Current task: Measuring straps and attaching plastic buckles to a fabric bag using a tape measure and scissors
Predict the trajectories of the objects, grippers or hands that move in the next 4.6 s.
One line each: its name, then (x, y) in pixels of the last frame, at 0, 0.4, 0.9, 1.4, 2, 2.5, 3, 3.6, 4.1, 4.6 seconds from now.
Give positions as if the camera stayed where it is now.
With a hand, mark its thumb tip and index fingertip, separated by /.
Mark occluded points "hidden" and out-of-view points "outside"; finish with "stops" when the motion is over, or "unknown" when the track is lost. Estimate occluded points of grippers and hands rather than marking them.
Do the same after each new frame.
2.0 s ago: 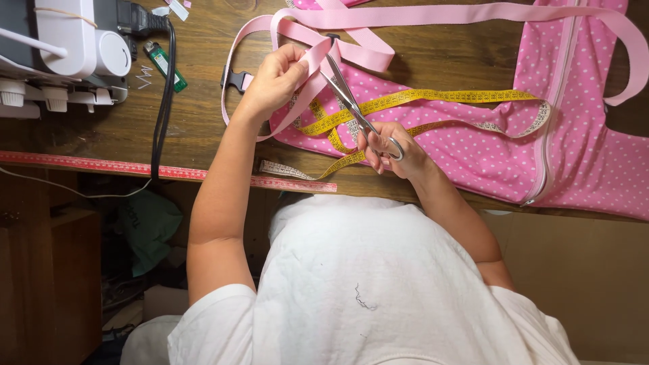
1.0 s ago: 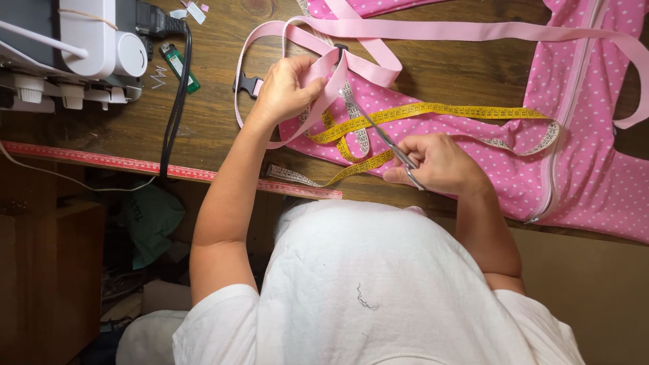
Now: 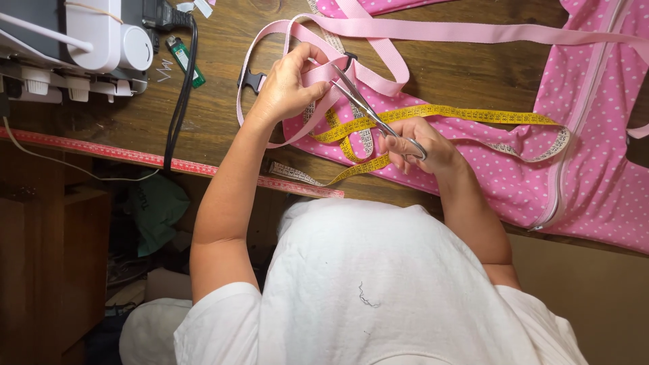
metal scissors: (373, 116) (361, 106) (348, 97) (347, 104) (352, 100) (644, 129) outside stops
pink strap with black slider and buckle: (322, 73) (326, 71) (323, 72) (319, 75) (313, 90) (277, 28) (333, 100) (208, 151) (195, 173) (213, 155)
long plain pink webbing strap: (517, 32) (517, 32) (517, 32) (517, 32) (517, 32) (529, 29) (538, 23) stops
left hand: (324, 87)/(322, 67) (333, 82)/(311, 67) (326, 76)/(320, 90) (323, 76)/(307, 93) (319, 84)/(308, 96) outside/(357, 12) (333, 103)/(322, 97) (251, 158)/(219, 122) (197, 162)/(213, 156) (221, 151)/(220, 151)
right hand: (387, 141)/(383, 152) (365, 142)/(365, 141) (346, 130)/(355, 130) (345, 142)/(360, 138) (353, 142)/(364, 136) (617, 150)/(635, 135) (469, 60)/(459, 46) (226, 146)/(224, 139) unknown

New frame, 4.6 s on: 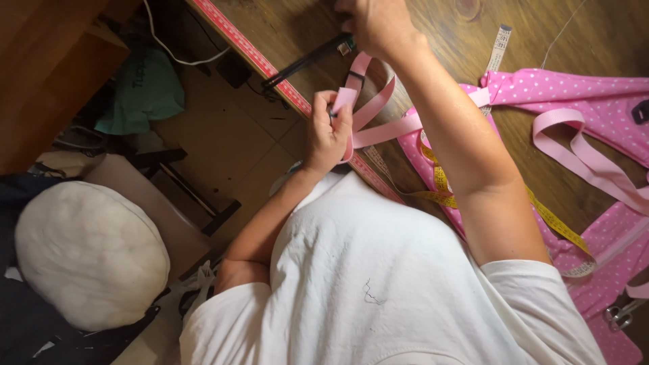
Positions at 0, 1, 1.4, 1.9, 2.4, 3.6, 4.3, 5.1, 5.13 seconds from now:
pink strap with black slider and buckle: (345, 106) (344, 119) (341, 123) (351, 124) (348, 126) (332, 119) (339, 125) stops
green lighter: hidden (374, 50) (387, 63) (376, 110) (372, 97) (365, 29) (358, 111) stops
left hand: (345, 107)/(340, 104) (344, 117)/(335, 132) (345, 120)/(338, 132) (345, 119)/(347, 136) (345, 119)/(339, 137) (332, 133)/(333, 122) (332, 122)/(326, 138) stops

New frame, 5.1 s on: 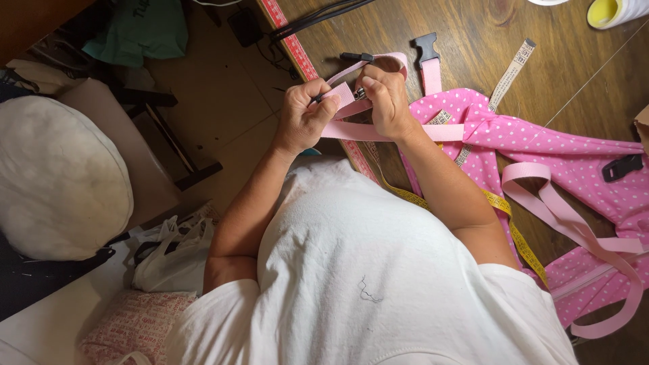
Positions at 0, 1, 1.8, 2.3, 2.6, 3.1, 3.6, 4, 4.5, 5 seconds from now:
pink strap with black slider and buckle: (340, 98) (338, 98) (336, 101) (339, 114) (343, 102) (345, 94) (342, 98) (340, 101) stops
green lighter: (362, 93) (374, 92) (392, 73) (406, 57) (399, 57) (369, 91) (366, 92) (363, 98) (364, 97) (371, 96)
right hand: (369, 78)/(362, 95) (374, 63)/(367, 97) (487, 71)/(470, 64) (427, 39)/(407, 15) (413, 43)/(392, 35) (370, 74)/(367, 104) (368, 74)/(362, 100) (372, 87)/(356, 99) (366, 93)/(366, 96) (360, 97)/(364, 102)

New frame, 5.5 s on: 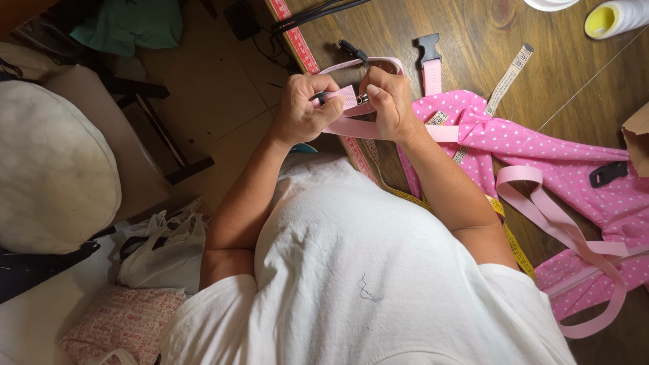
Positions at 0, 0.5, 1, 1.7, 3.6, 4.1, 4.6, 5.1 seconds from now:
pink strap with black slider and buckle: (343, 99) (343, 98) (343, 97) (342, 98) (367, 74) (369, 103) (385, 104) (379, 102)
left hand: (337, 100)/(330, 109) (340, 100)/(332, 110) (340, 101)/(333, 111) (337, 98)/(330, 109) (369, 85)/(362, 74) (377, 105)/(374, 93) (377, 117)/(365, 89) (376, 136)/(358, 116)

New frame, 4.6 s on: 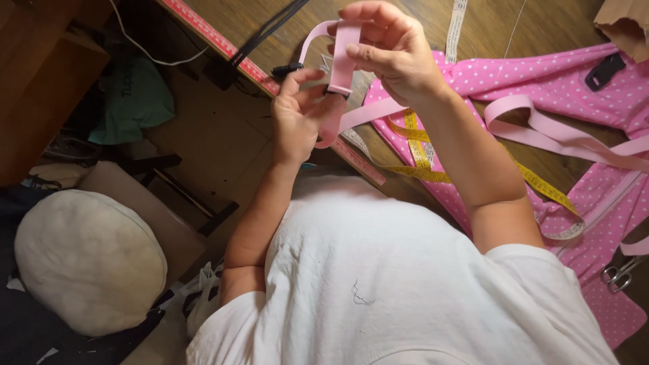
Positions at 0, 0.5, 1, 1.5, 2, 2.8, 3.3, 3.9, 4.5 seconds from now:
pink strap with black slider and buckle: (341, 81) (336, 83) (326, 86) (324, 95) (335, 90) (336, 94) (336, 91) (337, 102) (343, 121)
left hand: (340, 97)/(321, 77) (346, 114)/(325, 102) (335, 117)/(309, 92) (335, 119)/(302, 96) (337, 111)/(339, 83) (333, 101)/(341, 103) (327, 106)/(331, 112) (328, 112)/(333, 117) (321, 134)/(327, 140)
right hand: (349, 52)/(348, 17) (344, 71)/(349, 45) (337, 76)/(351, 52) (331, 83)/(347, 60) (345, 80)/(351, 74) (352, 107)/(347, 104) (358, 105)/(379, 93) (347, 121)/(368, 93) (392, 102)/(389, 74)

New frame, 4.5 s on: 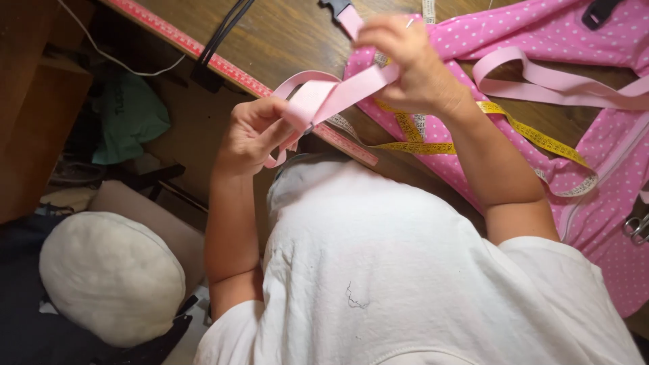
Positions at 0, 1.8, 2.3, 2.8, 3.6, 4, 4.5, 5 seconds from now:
pink strap with black slider and buckle: (314, 103) (288, 167) (269, 113) (266, 114) (310, 119) (278, 133) (331, 109) (386, 72)
yellow tape measure: (492, 108) (492, 108) (492, 108) (492, 108) (522, 153) (457, 157) hidden hidden
pink polka-dot fabric bag: (566, 182) hidden hidden (544, 194) stops
left hand: (288, 121)/(298, 126) (255, 196)/(245, 212) (223, 134)/(227, 135) (213, 125)/(213, 133) (287, 139)/(276, 144) (266, 145)/(259, 145) (329, 128)/(328, 131) (383, 75)/(378, 74)

